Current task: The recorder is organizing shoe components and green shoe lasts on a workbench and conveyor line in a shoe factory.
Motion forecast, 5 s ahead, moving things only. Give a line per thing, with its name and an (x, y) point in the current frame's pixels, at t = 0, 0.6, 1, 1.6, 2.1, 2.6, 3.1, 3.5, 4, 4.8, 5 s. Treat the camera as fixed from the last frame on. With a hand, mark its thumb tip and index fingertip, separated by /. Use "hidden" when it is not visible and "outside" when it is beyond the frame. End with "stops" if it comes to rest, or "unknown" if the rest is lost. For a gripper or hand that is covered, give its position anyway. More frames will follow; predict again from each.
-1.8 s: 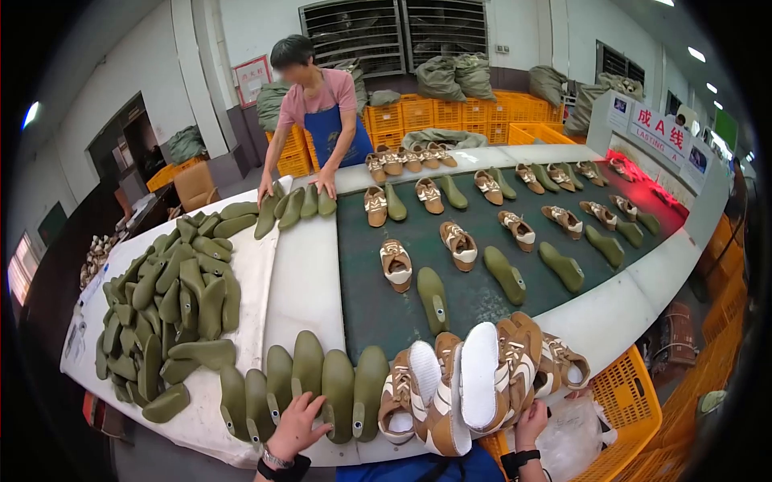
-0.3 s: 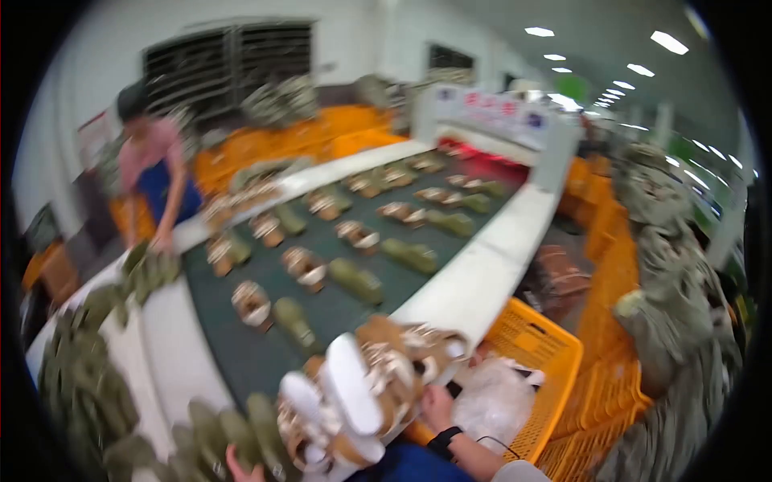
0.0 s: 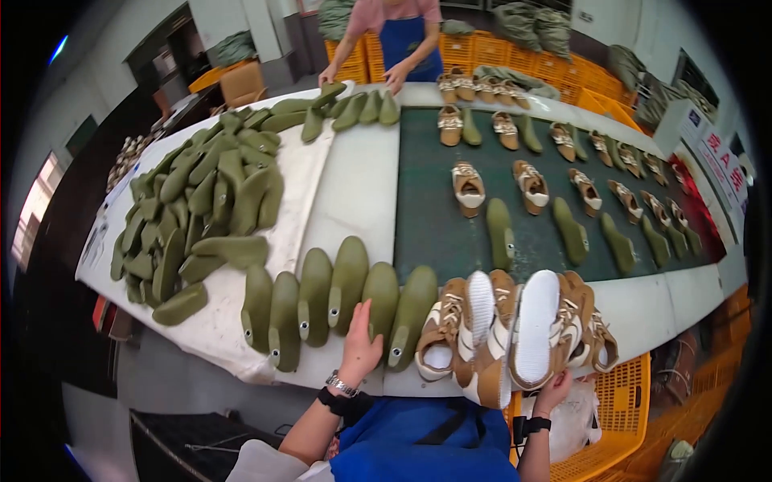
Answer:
green shoe last: (380, 306) (380, 306) (380, 306) (380, 306) (380, 306) (380, 306) (384, 287) (426, 231) (430, 226) (476, 235) (476, 235)
left hand: (378, 336)/(367, 301) (368, 343)/(356, 319) (361, 354)/(356, 322) (367, 351)/(357, 321) (351, 349)/(356, 323) (362, 353)/(356, 325) (377, 324)/(378, 300) (420, 251)/(421, 244) (420, 243)/(420, 233) (404, 359)/(394, 324) (405, 353)/(401, 318)

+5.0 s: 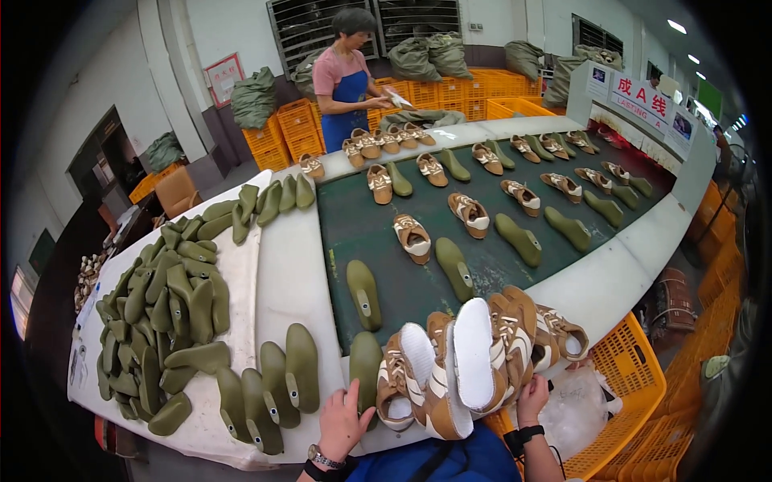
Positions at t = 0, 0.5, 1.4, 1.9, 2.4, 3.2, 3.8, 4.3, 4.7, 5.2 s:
brown and white sneaker: (475, 353) (472, 345) (474, 347) (462, 368) (464, 370) (449, 382) (480, 355) (338, 265) (341, 252) (364, 255)
left hand: (371, 412)/(355, 383) (484, 416)/(507, 382) (433, 418)/(409, 376) (442, 397)/(441, 375) (418, 383)/(417, 367) (421, 422)/(430, 416) (449, 442)/(445, 429) (324, 326)/(319, 318) (346, 277)/(339, 275) (362, 256)/(359, 243)
right hand: (530, 382)/(531, 378) (526, 382)/(528, 378) (476, 381)/(496, 342) (478, 399)/(471, 380) (469, 414)/(456, 414) (480, 387)/(495, 359) (475, 400)/(489, 372) (507, 400)/(510, 399) (506, 406)/(511, 398) (501, 405)/(507, 395)

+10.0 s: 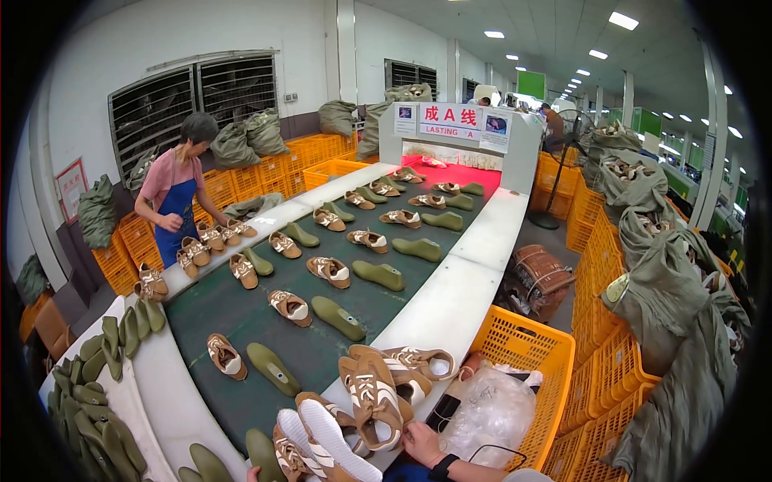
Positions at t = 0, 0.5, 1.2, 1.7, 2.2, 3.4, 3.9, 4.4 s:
green shoe last: (263, 454) (263, 454) (263, 454) (263, 454) (263, 454) (235, 405) stops

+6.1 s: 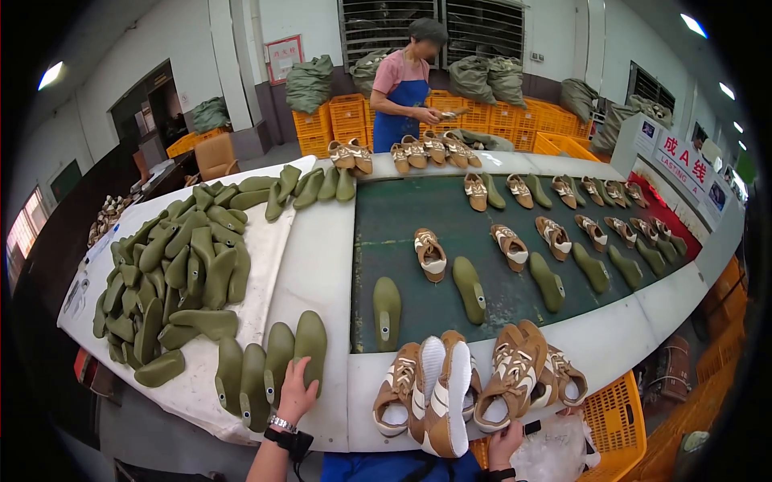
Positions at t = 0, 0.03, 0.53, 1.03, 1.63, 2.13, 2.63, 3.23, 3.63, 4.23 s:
brown and white sneaker: (450, 396) (450, 396) (450, 396) (445, 384) (432, 375) (409, 385) (422, 394) (417, 395) (427, 389) (436, 377)
left hand: (316, 384)/(306, 359) (316, 381)/(307, 357) (363, 389)/(361, 366) (437, 447)/(455, 440) (411, 421)/(411, 378) (392, 418)/(407, 390) (393, 416)/(393, 400) (381, 406)/(364, 374) (397, 420)/(416, 406) (410, 434)/(414, 436)
right hand: (502, 428)/(505, 430) (502, 429)/(505, 430) (498, 428)/(504, 427) (496, 428)/(501, 427) (510, 432)/(512, 436) (426, 432)/(433, 410) (420, 431)/(423, 413) (420, 433)/(406, 428) (411, 426)/(410, 420) (455, 410)/(460, 397)

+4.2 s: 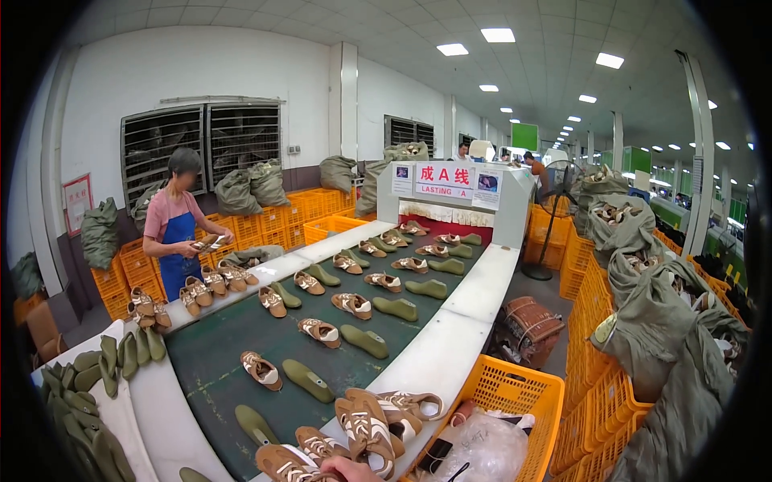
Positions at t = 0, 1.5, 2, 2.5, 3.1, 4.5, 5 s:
brown and white sneaker: (289, 465) (209, 418) (215, 397) stops
bunch of brown and white sneakers: hidden (150, 306) (150, 306) (150, 306) (150, 306) (184, 439) (194, 456)
left hand: outside (215, 438)/(204, 431) (232, 416)/(221, 408) (208, 446)/(200, 431) outside (135, 421)/(116, 408) (150, 452)/(127, 435)
right hand: (328, 480)/(322, 470) outside outside outside outside (170, 423)/(178, 428) (174, 422)/(185, 427)

